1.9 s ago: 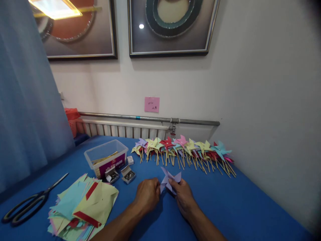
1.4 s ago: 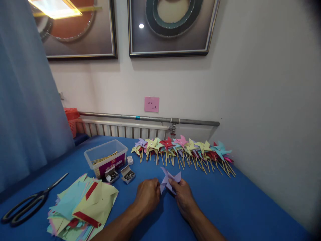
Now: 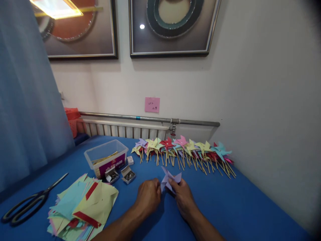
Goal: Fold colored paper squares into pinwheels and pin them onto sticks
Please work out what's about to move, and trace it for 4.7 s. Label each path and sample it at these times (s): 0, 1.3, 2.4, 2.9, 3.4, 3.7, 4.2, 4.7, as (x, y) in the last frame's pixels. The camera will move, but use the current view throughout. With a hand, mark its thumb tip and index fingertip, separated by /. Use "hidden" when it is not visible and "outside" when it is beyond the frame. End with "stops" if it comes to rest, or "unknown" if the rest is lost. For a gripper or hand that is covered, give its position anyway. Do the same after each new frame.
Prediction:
purple paper pinwheel: (170, 180) (169, 180) (170, 182) (165, 172) (157, 164) (158, 164) (156, 163) (159, 162)
thin wooden stick: hidden hidden (158, 205) (159, 194) (155, 186) (156, 187) (156, 185) (158, 180)
left hand: (158, 186)/(160, 190) (157, 187)/(160, 192) (161, 197)/(160, 199) (162, 188)/(157, 191) (158, 179)/(153, 183) (158, 179)/(154, 184) (158, 178)/(154, 184) (159, 182)/(157, 185)
right hand: (168, 177)/(168, 176) (168, 177)/(170, 176) (168, 179)/(170, 177) (172, 172)/(172, 177) (156, 194)/(158, 201) (157, 195)/(158, 202) (157, 197)/(158, 202) (160, 194)/(160, 199)

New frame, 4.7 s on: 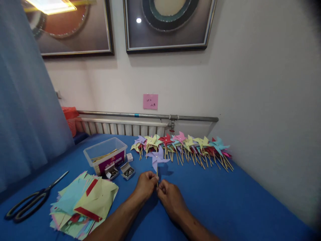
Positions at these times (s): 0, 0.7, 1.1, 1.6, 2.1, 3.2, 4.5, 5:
left hand: (158, 177)/(156, 180) (159, 179)/(157, 184) (158, 180)/(158, 186) stops

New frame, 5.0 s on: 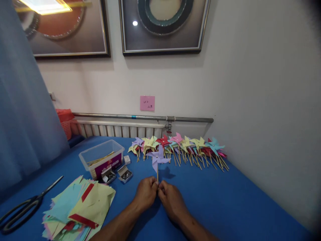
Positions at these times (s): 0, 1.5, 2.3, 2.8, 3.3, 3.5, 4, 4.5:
purple paper pinwheel: (158, 157) (153, 156) (155, 156) (166, 150) (196, 141) stops
thin wooden stick: (157, 174) (155, 174) (156, 174) (167, 169) (199, 155) stops
right hand: (160, 187)/(158, 193) (160, 188)/(158, 192) (160, 186)/(159, 191) (171, 179)/(169, 182) (200, 163)/(200, 166) (200, 162)/(200, 165) stops

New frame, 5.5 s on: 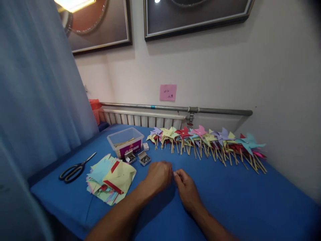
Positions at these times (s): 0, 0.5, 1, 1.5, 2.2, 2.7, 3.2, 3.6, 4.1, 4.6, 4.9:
pale yellow paper square: (121, 177) (123, 178) (160, 166) (175, 167) (178, 171) (179, 173) (181, 174) (181, 174) (179, 172) stops
left hand: (170, 170)/(170, 173) (118, 172)/(115, 167) (161, 156)/(154, 159) (171, 159)/(166, 163) (175, 162)/(170, 164) (173, 163)/(170, 165) (171, 170)/(177, 171) (171, 171)/(177, 172) (176, 168)/(173, 170) stops
right hand: (173, 172)/(174, 180) (172, 172)/(174, 180) (174, 169)/(172, 179) (183, 164)/(175, 162) (182, 165)/(176, 165) (179, 167)/(176, 167) (183, 164)/(179, 169) (180, 167)/(177, 167) (178, 169)/(177, 167) stops

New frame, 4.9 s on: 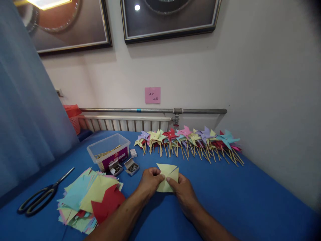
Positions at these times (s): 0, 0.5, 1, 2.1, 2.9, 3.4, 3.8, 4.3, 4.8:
right hand: (166, 176)/(165, 171) (169, 171)/(166, 170) (171, 169)/(169, 170) (168, 171)/(165, 173) (168, 170)/(168, 168) (167, 171)/(166, 168) (166, 173)/(167, 172) stops

